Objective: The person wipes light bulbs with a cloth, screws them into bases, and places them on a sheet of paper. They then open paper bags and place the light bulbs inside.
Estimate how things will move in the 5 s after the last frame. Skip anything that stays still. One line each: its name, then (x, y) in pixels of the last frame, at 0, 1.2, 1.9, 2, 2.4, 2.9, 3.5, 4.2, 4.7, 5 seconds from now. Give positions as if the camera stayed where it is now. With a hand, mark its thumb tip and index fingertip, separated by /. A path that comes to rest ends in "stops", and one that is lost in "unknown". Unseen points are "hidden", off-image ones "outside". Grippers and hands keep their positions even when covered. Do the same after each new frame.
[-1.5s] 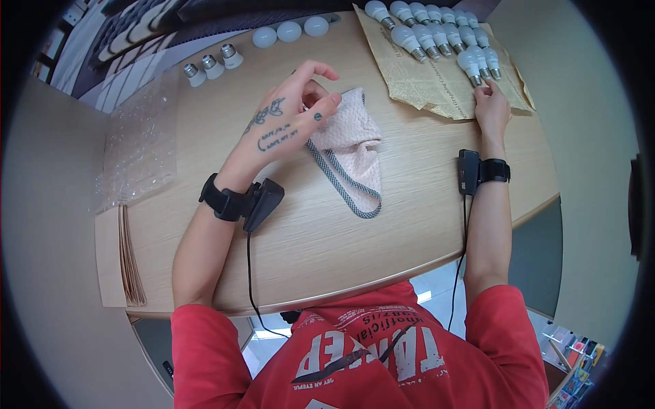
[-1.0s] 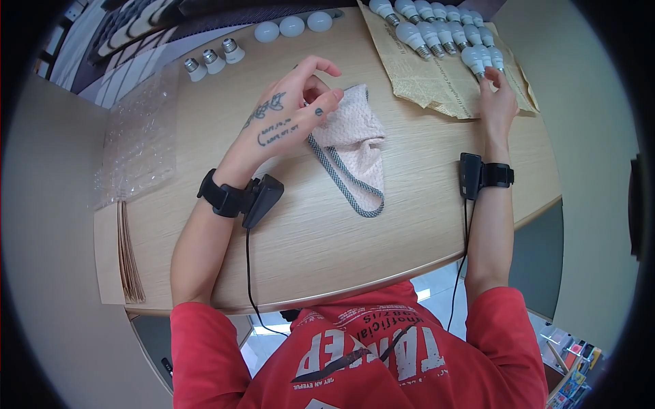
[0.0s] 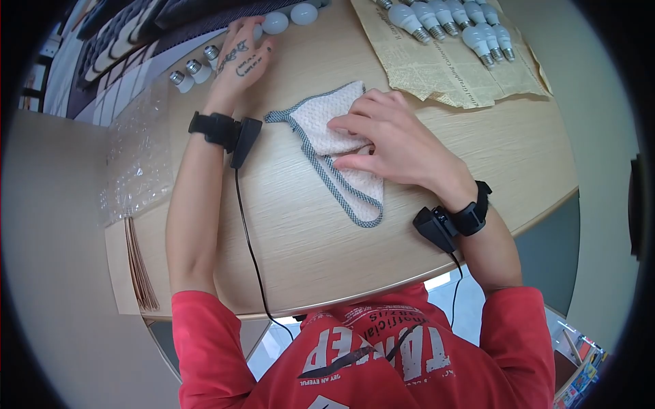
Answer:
pale pink cloth with checkered trim: (338, 143) (353, 153) (348, 151) (347, 151) (349, 149) (356, 114) (340, 141) (358, 140) (353, 146) (364, 145)
white bulb dome: (274, 22) (270, 56) (272, 66) (277, 72) (289, 81) (307, 99) (318, 107) (342, 101) hidden hidden
left hand: (268, 40)/(260, 19) (282, 62)/(266, 42) (294, 72)/(277, 48) (299, 80)/(285, 54) (314, 99)/(306, 61) (326, 122)/(312, 65) (330, 119)/(330, 60) (331, 110)/(341, 71) (343, 121)/(348, 116) (352, 130)/(358, 125)
right hand: (345, 165)/(338, 127) (362, 105)/(369, 110) (343, 158)/(363, 145) (344, 155)/(361, 145) (357, 127)/(357, 127) (409, 64)/(384, 68) (338, 114)/(353, 88) (367, 89)/(359, 83) (354, 99)/(349, 86) (353, 106)/(354, 87)

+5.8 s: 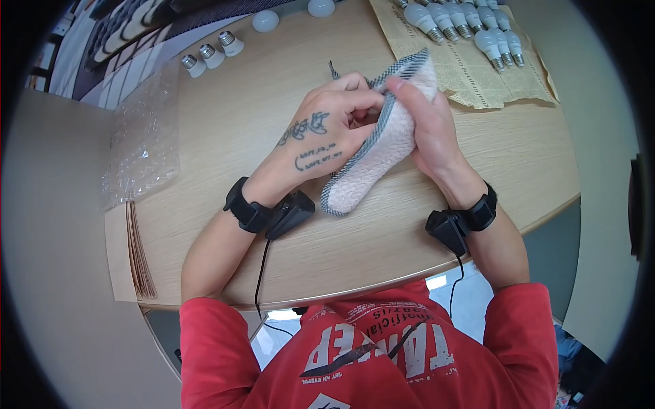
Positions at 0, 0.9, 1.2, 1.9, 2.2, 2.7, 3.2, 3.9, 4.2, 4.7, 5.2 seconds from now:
pale pink cloth with checkered trim: (387, 138) (394, 148) (391, 152) (389, 151) (388, 152) (383, 148) (382, 148) (392, 146) (376, 149) (374, 161) (374, 161)
white bulb dome: (387, 92) (400, 94) (379, 91) (377, 87) (371, 86) hidden hidden (390, 99) (353, 61) (377, 89) (375, 100)
left hand: (381, 126)/(386, 114) (383, 133)/(390, 117) (371, 132)/(364, 124) (367, 132)/(366, 116) (373, 130)/(367, 118) (370, 112)/(373, 111) (369, 110)/(382, 106) (386, 123)/(378, 121) (355, 64)/(351, 74) (377, 87)/(369, 102) (353, 72)/(352, 88)
right hand: (387, 86)/(379, 89) (414, 73)/(393, 87) (387, 90)/(375, 96) (386, 79)/(368, 93) (378, 89)/(363, 88) (375, 88)/(369, 75) (367, 96)/(376, 68) (402, 66)/(391, 82) (368, 108)/(386, 63) (366, 121)/(381, 54) (354, 121)/(359, 79)

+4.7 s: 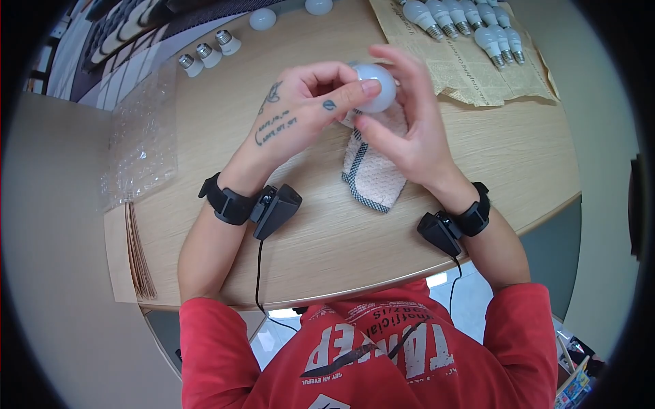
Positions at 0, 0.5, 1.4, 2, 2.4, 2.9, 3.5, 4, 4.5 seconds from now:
white bulb dome: (375, 88) (373, 98) (371, 102) (370, 102) (370, 103) (370, 103) (384, 94) (397, 103) (387, 111)
white bulb base with metal screw cap: (208, 55) (208, 55) (208, 55) (203, 64) (205, 73) (222, 68) (346, 87) (362, 99) (363, 102)
left hand: (374, 86)/(366, 101) (350, 70)/(349, 86) (224, 64)/(223, 60) (218, 61)/(204, 53) (214, 64)/(200, 63) (222, 56)/(207, 61) (336, 72)/(325, 72) (362, 74)/(350, 83) (362, 72)/(353, 81)
right hand: (363, 120)/(378, 52) (352, 121)/(356, 77) (348, 123)/(353, 80) (347, 123)/(352, 80) unknown

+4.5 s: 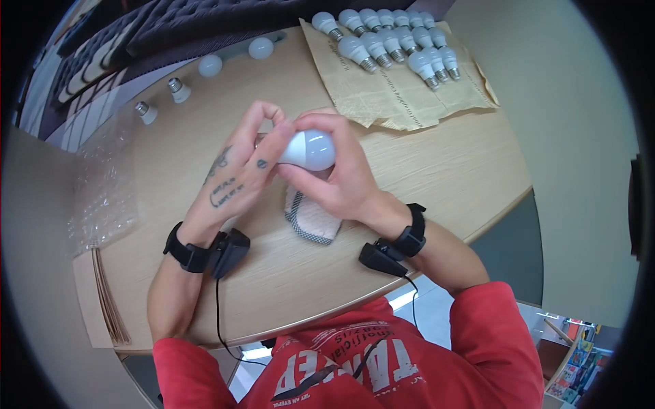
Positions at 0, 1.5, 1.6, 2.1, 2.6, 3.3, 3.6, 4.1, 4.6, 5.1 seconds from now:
pale pink cloth with checkered trim: (310, 213) (310, 213) (310, 213) (293, 186) (320, 150) (313, 163) (289, 157) (254, 201) (282, 197) (316, 184)
white bulb dome: (319, 150) hidden hidden (445, 55) stops
white bulb dome: (261, 48) (261, 48) (261, 48) (261, 48) (261, 48) (238, 119) (262, 178) (278, 169) (293, 159) (308, 151)
white bulb base with metal screw cap: (291, 148) hidden hidden (451, 69) stops
left hand: (289, 121)/(283, 129) (281, 133)/(279, 135) (282, 134)/(279, 134) (271, 125)/(272, 128) (270, 58)/(255, 40) (243, 136)/(254, 87) (261, 208)/(264, 163) (272, 196)/(262, 148) (275, 194)/(269, 138) (285, 190)/(283, 170)
right hand: (283, 173)/(298, 125) (412, 50)/(423, 28) (397, 46)/(409, 23) (301, 169)/(308, 152) (336, 107)/(323, 118) (336, 109)/(328, 120) (341, 97)/(318, 98) (291, 191)/(268, 193) (275, 196)/(279, 155) (307, 174)/(293, 148)

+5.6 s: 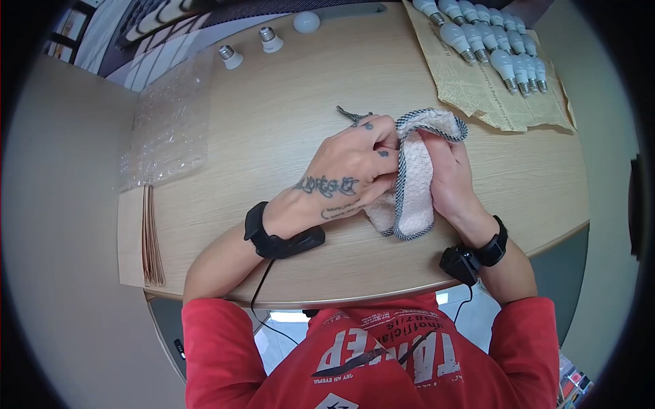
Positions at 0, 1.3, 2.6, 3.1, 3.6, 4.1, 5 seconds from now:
pale pink cloth with checkered trim: (413, 179) (410, 183) (413, 158) stops
white bulb dome: hidden hidden (399, 129) (409, 134) (422, 131) (430, 135) (432, 151)
white bulb base with metal screw cap: (270, 40) (270, 40) (270, 40) (270, 40) (305, 54) (392, 120) (402, 138)
left hand: (389, 178)/(392, 171) (385, 182)/(383, 172) (383, 127)/(385, 137) (294, 31)/(279, 16) (310, 39)/(305, 48) (404, 92)/(389, 104) (405, 101)/(395, 109)
right hand: (418, 132)/(400, 131) (398, 144)/(384, 140) (406, 155)/(438, 80) (383, 151)/(394, 111) (395, 144)/(407, 103) (399, 151)/(418, 99) (391, 164)/(422, 111)

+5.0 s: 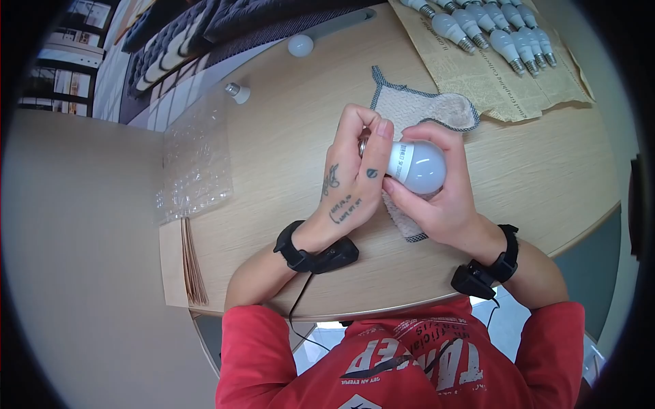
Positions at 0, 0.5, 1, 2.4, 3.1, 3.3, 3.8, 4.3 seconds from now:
pale pink cloth with checkered trim: (414, 118) (414, 118) (414, 118) (402, 164) (427, 138) (423, 145) (395, 149) (410, 171)
white bulb dome: (425, 168) (443, 139) (501, 44) (486, 51) stops
white bulb dome: (300, 45) (300, 45) (300, 45) (300, 46) (319, 70) (369, 119) hidden hidden
white bulb base with metal screw cap: (394, 158) (413, 144) (510, 66) (503, 71) stops
left hand: (387, 123)/(382, 130) (395, 133)/(394, 139) (400, 135)/(405, 137) (311, 53)/(290, 39) (336, 71)/(330, 47) (386, 142)/(378, 79) (383, 150)/(381, 83) (397, 157)/(405, 103)
right hand: (388, 185)/(407, 130) (408, 158)/(435, 86) (495, 66)/(509, 70) (425, 162)/(438, 158) (461, 97)/(445, 98) (476, 90)/(452, 84) (410, 161)/(400, 142) (399, 155)/(404, 130)

